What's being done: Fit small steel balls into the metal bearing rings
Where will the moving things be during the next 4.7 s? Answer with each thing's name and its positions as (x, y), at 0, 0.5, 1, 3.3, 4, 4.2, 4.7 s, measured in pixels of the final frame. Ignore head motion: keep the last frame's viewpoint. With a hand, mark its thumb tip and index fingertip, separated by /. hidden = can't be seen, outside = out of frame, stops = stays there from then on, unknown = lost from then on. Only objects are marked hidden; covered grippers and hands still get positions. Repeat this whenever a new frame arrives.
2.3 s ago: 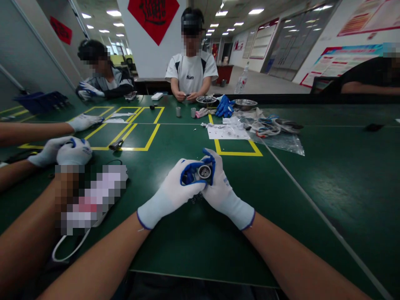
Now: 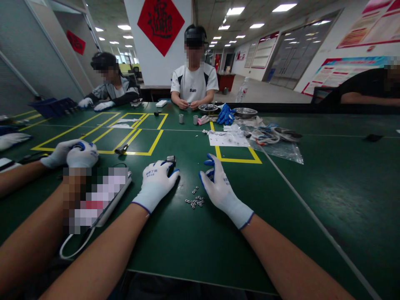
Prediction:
metal bearing ring with dark stem: (171, 160) (175, 152) (176, 143) (118, 137) hidden hidden hidden
metal bearing ring with dark stem: (121, 150) (121, 150) (121, 150) hidden (213, 165) (217, 166) (212, 172)
left hand: (177, 170)/(172, 165) (183, 166)/(176, 158) (186, 150)/(176, 146) (191, 154)/(190, 149) (199, 172)/(203, 160) (193, 183)/(197, 179) (196, 188)/(198, 182)
right hand: (200, 172)/(206, 154) (196, 174)/(202, 156) (195, 175)/(201, 156) (202, 173)/(207, 157) (209, 169)/(207, 164) (213, 170)/(210, 165) (208, 178)/(207, 173)

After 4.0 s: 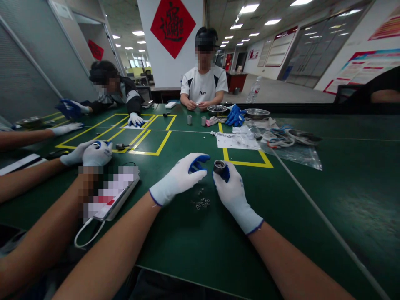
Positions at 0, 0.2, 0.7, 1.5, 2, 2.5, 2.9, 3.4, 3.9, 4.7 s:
metal bearing ring with dark stem: (220, 167) (224, 168) (218, 174) (217, 175) (217, 174) (217, 175) (214, 178) (213, 180) (215, 178) (215, 176)
left hand: (205, 174)/(209, 161) (198, 185)/(203, 181) (201, 189)/(203, 184) (208, 175)/(205, 175) (203, 170)/(199, 168) (210, 175)/(209, 170) (215, 182)/(207, 179) (214, 183)/(208, 186) (214, 180)/(212, 180) (200, 168)/(205, 161)
right hand: (214, 171)/(213, 166) (219, 172)/(216, 167) (214, 181)/(212, 175) (213, 183)/(212, 178) (213, 181)/(212, 179) (212, 181)/(212, 178) (206, 183)/(207, 180) (206, 183)/(207, 181) (207, 183)/(209, 179) (210, 180)/(209, 176)

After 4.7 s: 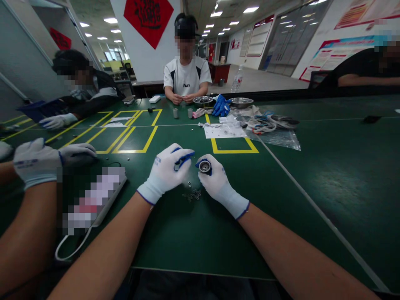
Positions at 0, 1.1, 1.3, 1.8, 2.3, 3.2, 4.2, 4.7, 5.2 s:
metal bearing ring with dark stem: (205, 167) (209, 165) (207, 163) (207, 163) (209, 161) (211, 159) (211, 165) stops
left hand: (189, 160)/(194, 153) (205, 174)/(212, 168) (185, 156)/(188, 148) (155, 151)/(138, 153) (190, 183)/(185, 171) unknown

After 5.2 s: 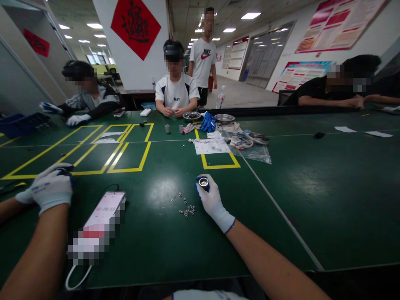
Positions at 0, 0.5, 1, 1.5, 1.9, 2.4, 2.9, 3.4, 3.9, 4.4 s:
metal bearing ring with dark stem: (204, 182) (202, 183) (199, 185) (198, 187) (195, 190) (193, 194) (192, 194) (196, 190) stops
right hand: (196, 183)/(196, 182) (196, 185)/(195, 183) (194, 189)/(194, 186) (192, 191)/(192, 191) (189, 193)/(189, 193) (188, 197)/(187, 196) (187, 198)/(186, 197) (189, 193)/(189, 193) (188, 193)/(189, 194) (187, 196)/(189, 195)

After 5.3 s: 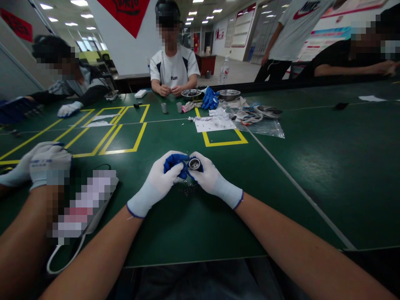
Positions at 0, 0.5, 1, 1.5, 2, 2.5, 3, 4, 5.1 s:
metal bearing ring with dark stem: (194, 164) (196, 164) (194, 169) (193, 171) (191, 172) (195, 166) (199, 161) (196, 161) (191, 166)
left hand: (185, 164)/(187, 161) (189, 170)/(188, 162) (189, 171)/(188, 170) (191, 172)/(184, 174) (191, 173)/(189, 179) (187, 178)/(191, 162) (186, 175)/(189, 175) (182, 163)/(183, 157) (190, 165)/(187, 172)
right hand: (186, 169)/(187, 168) (189, 169)/(191, 168) (186, 174)/(189, 174) (186, 178)/(187, 175) (185, 178)/(184, 175) (188, 170)/(190, 170) (190, 164)/(192, 164) (186, 163)/(190, 163) (183, 173)/(184, 168)

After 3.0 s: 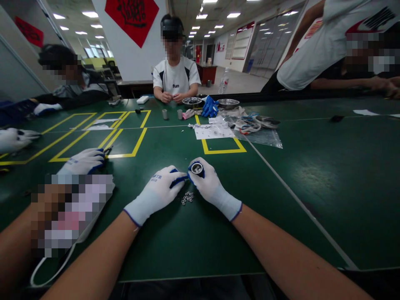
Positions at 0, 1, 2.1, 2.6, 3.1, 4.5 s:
metal bearing ring with dark stem: (198, 168) (194, 168) (189, 174) (193, 165) (195, 161) (191, 169)
left hand: (184, 182)/(187, 182) (181, 170)/(182, 164) (188, 173)/(185, 180) (193, 180)/(194, 169) (187, 166)/(191, 164) (190, 177)/(189, 165)
right hand: (189, 172)/(191, 171) (184, 170)/(189, 170) (181, 180)/(183, 176) (187, 173)/(187, 166) (186, 168)/(187, 161) (185, 181)/(195, 146)

